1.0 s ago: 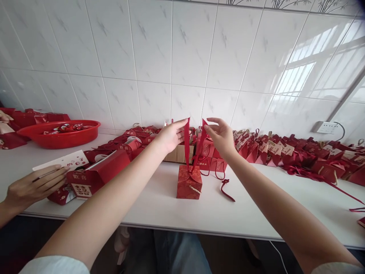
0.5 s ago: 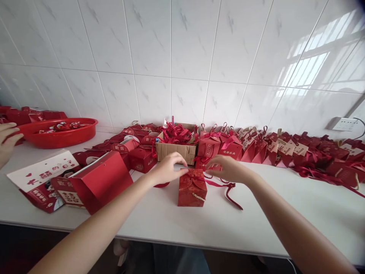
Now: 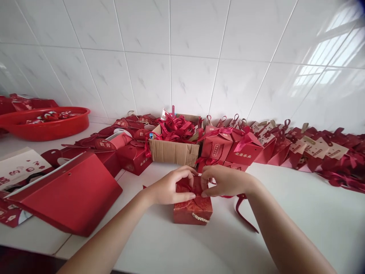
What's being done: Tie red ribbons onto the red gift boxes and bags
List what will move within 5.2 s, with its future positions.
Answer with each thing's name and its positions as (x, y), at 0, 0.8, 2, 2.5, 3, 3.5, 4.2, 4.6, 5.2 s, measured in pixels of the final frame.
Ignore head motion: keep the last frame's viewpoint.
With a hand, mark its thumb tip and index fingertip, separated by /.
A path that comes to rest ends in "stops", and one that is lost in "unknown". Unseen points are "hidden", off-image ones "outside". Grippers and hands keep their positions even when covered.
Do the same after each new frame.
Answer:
small red patterned gift box with gold cord: (193, 204) (187, 199) (186, 201) (186, 201) (185, 202) (184, 202) stops
red satin ribbon: (196, 185) (196, 186) (197, 181) (200, 174) (192, 186) (189, 182) stops
left hand: (195, 198)/(192, 190) (188, 187)/(189, 182) (191, 186)/(192, 189) (200, 187)/(196, 182) (185, 172)/(189, 174) (182, 172)/(182, 168) (186, 179)/(177, 176) (183, 172)/(169, 187) (171, 173)/(164, 183)
right hand: (204, 196)/(208, 195) (204, 198)/(205, 197) (206, 189)/(203, 178) (210, 171)/(201, 170) (195, 189)/(208, 183) (188, 187)/(192, 176) (190, 183)/(189, 185) (190, 181)/(187, 185) (190, 183)/(188, 191)

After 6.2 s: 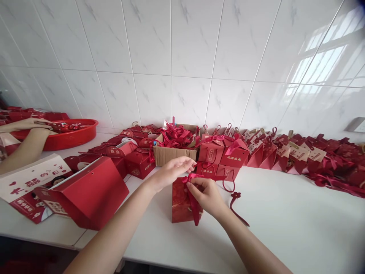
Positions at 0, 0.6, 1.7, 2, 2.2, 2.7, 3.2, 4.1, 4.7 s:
small red patterned gift box with gold cord: (186, 202) (185, 203) (185, 204) (184, 203) (184, 204) (184, 204) (185, 203) (184, 209) (183, 213)
red satin ribbon: (190, 181) (190, 182) (188, 183) (188, 185) (186, 184) (189, 185) (188, 183) (188, 193) (182, 202)
left hand: (193, 161)/(197, 167) (190, 179)/(189, 180) (187, 184)/(187, 177) (187, 184)/(186, 180) (185, 183)/(185, 181) (186, 181)/(186, 182) (187, 186)/(187, 186) (184, 191)/(184, 193) (182, 194)/(181, 196)
right hand: (187, 184)/(192, 196) (187, 180)/(190, 196) (191, 177)/(197, 180) (189, 181)/(187, 182) (188, 186)/(185, 184) (186, 184)/(189, 196) (187, 182)/(187, 193) (205, 185)/(200, 182) (195, 190)/(180, 202)

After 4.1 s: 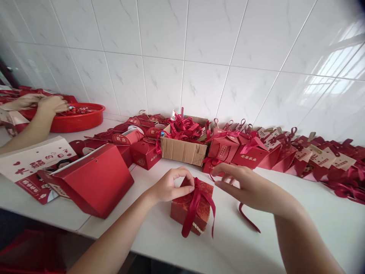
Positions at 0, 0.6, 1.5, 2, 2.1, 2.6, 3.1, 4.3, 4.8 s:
red satin ribbon: (197, 190) (191, 199) (189, 208) stops
left hand: (194, 188)/(193, 190) (191, 191)/(190, 193) (185, 196)/(188, 195) (185, 193)/(189, 196) (185, 191)/(188, 195) (185, 193)/(190, 193) (190, 195)/(194, 198) (195, 194)/(189, 192) (194, 194)/(194, 195)
right hand: (218, 184)/(212, 181) (205, 189)/(189, 200) (207, 193)/(189, 206) (208, 193)/(190, 206) (208, 193)/(190, 207) (211, 192)/(189, 207) (211, 193)/(190, 207) (204, 196)/(191, 207) (206, 195)/(190, 209)

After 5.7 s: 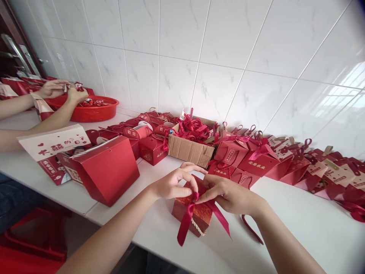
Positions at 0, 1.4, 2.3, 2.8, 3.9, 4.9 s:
red satin ribbon: (192, 204) (192, 204) (195, 194) (197, 193) (199, 193) (200, 195)
left hand: (190, 194)/(197, 199) (198, 189)/(187, 191) (203, 189)/(186, 185) (203, 190)/(185, 184) (201, 194)/(186, 187) (203, 198)/(183, 189)
right hand: (212, 195)/(193, 206) (210, 196)/(193, 205) (212, 190)/(209, 191) (206, 183)/(207, 177) (209, 185)/(208, 181) (210, 181)/(211, 177)

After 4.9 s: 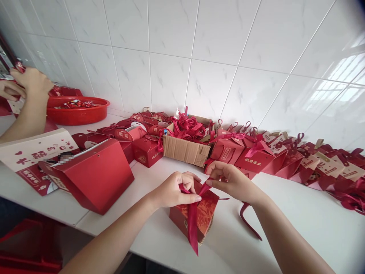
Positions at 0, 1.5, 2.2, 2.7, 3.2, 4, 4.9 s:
left hand: (200, 200)/(180, 192) (187, 189)/(190, 195) (185, 189)/(189, 194) (187, 195)/(192, 189) (194, 186)/(189, 187) (194, 188)/(196, 191) (183, 195)/(194, 192)
right hand: (207, 182)/(208, 178) (196, 197)/(196, 195) (196, 202)/(199, 197) (198, 201)/(200, 198) (198, 205)/(200, 202) (198, 207)/(200, 200) (199, 193)/(198, 190)

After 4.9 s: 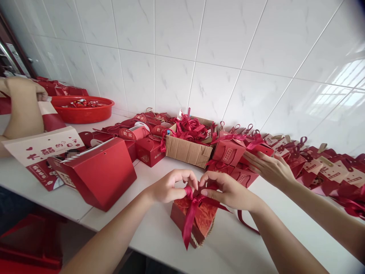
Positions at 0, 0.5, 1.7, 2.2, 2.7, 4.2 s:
small red patterned gift box with gold cord: (193, 216) (194, 215) (196, 213) stops
left hand: (185, 194)/(195, 192) (200, 187)/(196, 187) (203, 199)/(193, 202) (205, 198)/(196, 200) (182, 184)/(188, 185) (176, 206)/(170, 224)
right hand: (201, 192)/(200, 190) (205, 185)/(208, 182) (209, 179)/(216, 174) (212, 180)/(217, 176) (231, 174)/(242, 186) (208, 192)/(204, 190)

